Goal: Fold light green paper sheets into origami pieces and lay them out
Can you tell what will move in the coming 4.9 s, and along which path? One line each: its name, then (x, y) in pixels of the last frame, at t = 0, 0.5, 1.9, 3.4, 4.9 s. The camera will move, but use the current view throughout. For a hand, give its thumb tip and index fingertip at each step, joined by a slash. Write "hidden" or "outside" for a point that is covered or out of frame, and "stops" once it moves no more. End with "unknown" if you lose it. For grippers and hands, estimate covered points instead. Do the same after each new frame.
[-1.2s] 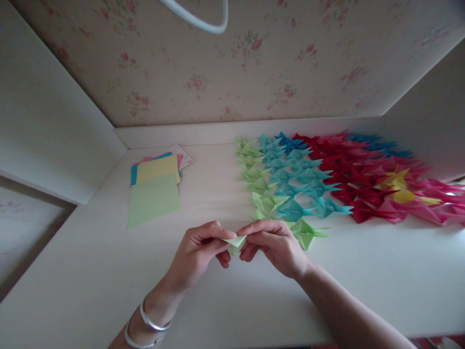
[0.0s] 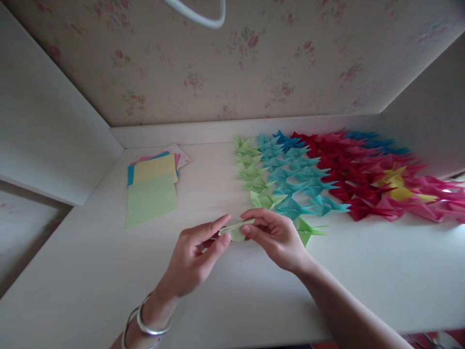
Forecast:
light green origami piece: (236, 231) (235, 230) (228, 221) (237, 225) (364, 232)
left hand: (227, 236)/(234, 221) (224, 233)/(231, 233) (228, 228)/(225, 216) (236, 239)/(236, 223) (218, 244)/(219, 240)
right hand: (241, 227)/(239, 221) (244, 229)/(240, 230) (241, 222)/(236, 219) (250, 217)/(244, 216) (386, 235)/(371, 232)

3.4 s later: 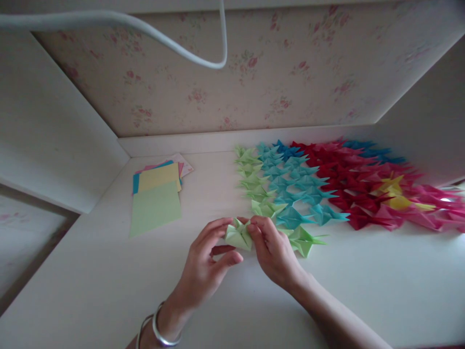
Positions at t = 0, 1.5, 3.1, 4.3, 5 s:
light green origami piece: (239, 235) (356, 244) (338, 239) stops
light green paper sheet: (155, 208) (155, 208) (166, 216) (161, 206) (163, 197)
left hand: (238, 248)/(238, 232) (220, 253)/(221, 249) (172, 236)/(177, 225) (169, 218)/(172, 207) (157, 202)/(161, 195)
right hand: (251, 226)/(246, 225) (385, 245)/(371, 241) unknown

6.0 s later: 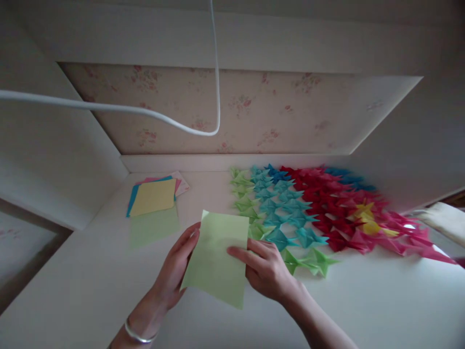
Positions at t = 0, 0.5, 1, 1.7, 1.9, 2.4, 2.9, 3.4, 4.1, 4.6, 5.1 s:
light green paper sheet: (219, 256) (224, 253) (223, 242) (228, 251) (228, 253) (229, 259) (226, 270) stops
left hand: (199, 233)/(208, 222) (203, 261)/(206, 246) (206, 255)/(208, 253) (217, 261)/(219, 248) (214, 255)/(215, 243) (215, 258)/(220, 247) (220, 262)/(224, 245) (218, 260)/(225, 244) (215, 261)/(220, 242) (213, 261)/(217, 242) (211, 259)/(215, 240)
right hand: (250, 259)/(227, 253) (245, 256)/(238, 245) (245, 254)/(240, 257) (254, 242)/(253, 247) (253, 241)/(253, 240) (252, 242)/(250, 241) (246, 249)/(243, 248) (246, 246)/(245, 243) (245, 247)/(241, 253) (236, 253)/(238, 273) (227, 266)/(225, 282)

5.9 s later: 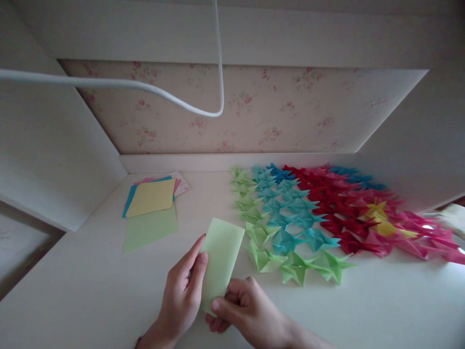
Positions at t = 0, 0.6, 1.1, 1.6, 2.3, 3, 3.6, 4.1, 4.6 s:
light green paper sheet: (220, 263) (224, 264) (229, 281) (222, 273) (220, 264) (228, 250) (227, 264) (225, 268) (223, 282)
left hand: (204, 256)/(206, 237) (215, 256)/(221, 254) (224, 267)/(231, 267) (214, 256)/(217, 260) (207, 253)/(208, 257) (216, 270)/(225, 269) (213, 267)/(206, 237) (215, 263)/(220, 247) (214, 262)/(220, 251)
right hand: (208, 301)/(207, 314) (235, 257)/(238, 285) (255, 240)/(259, 275) (228, 265)/(235, 298) (218, 291)/(238, 319) (241, 267)/(236, 270) (240, 264)/(241, 257) (239, 260)/(234, 260) (233, 267)/(226, 269)

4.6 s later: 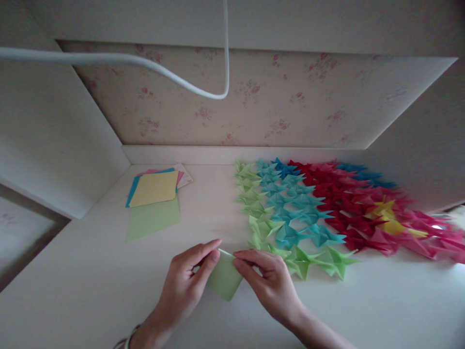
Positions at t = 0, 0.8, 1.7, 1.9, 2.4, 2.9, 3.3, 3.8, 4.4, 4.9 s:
light green paper sheet: (226, 274) (218, 272) (220, 271) (218, 267) (224, 269) (220, 278) (218, 270) (221, 262) (229, 291) (243, 289)
left hand: (217, 255)/(223, 244) (209, 252)/(216, 250) (207, 247)/(211, 244) (203, 246)/(207, 242) (212, 249)/(216, 245) (215, 252)/(219, 252) (206, 247)/(211, 246) (210, 243)/(211, 242) (217, 261)/(224, 247) (220, 266)/(227, 256)
right hand: (236, 260)/(229, 262) (231, 266)/(234, 274) (237, 256)/(232, 246) (232, 261)/(230, 281) (242, 247)/(245, 271) (232, 258)/(239, 281) (228, 264)/(230, 289) (236, 255)/(233, 276) (236, 259)/(236, 277) (239, 248)/(234, 254)

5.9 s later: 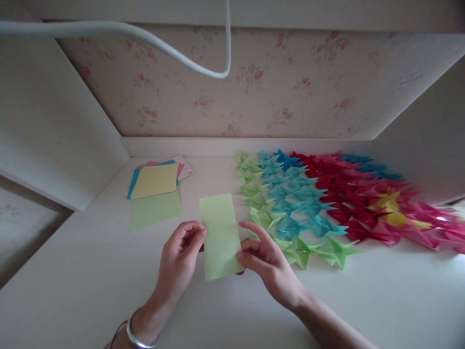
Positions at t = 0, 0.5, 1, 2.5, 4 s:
light green paper sheet: (222, 237) (232, 239) (223, 238) stops
left hand: (205, 229)/(203, 231) (215, 242)/(220, 237) (214, 232)/(199, 222) (228, 250)/(225, 256) (231, 249)/(231, 264)
right hand: (238, 253)/(237, 226) (249, 242)/(246, 235) (246, 265)/(227, 253) (246, 242)/(247, 239) (231, 254)/(239, 230)

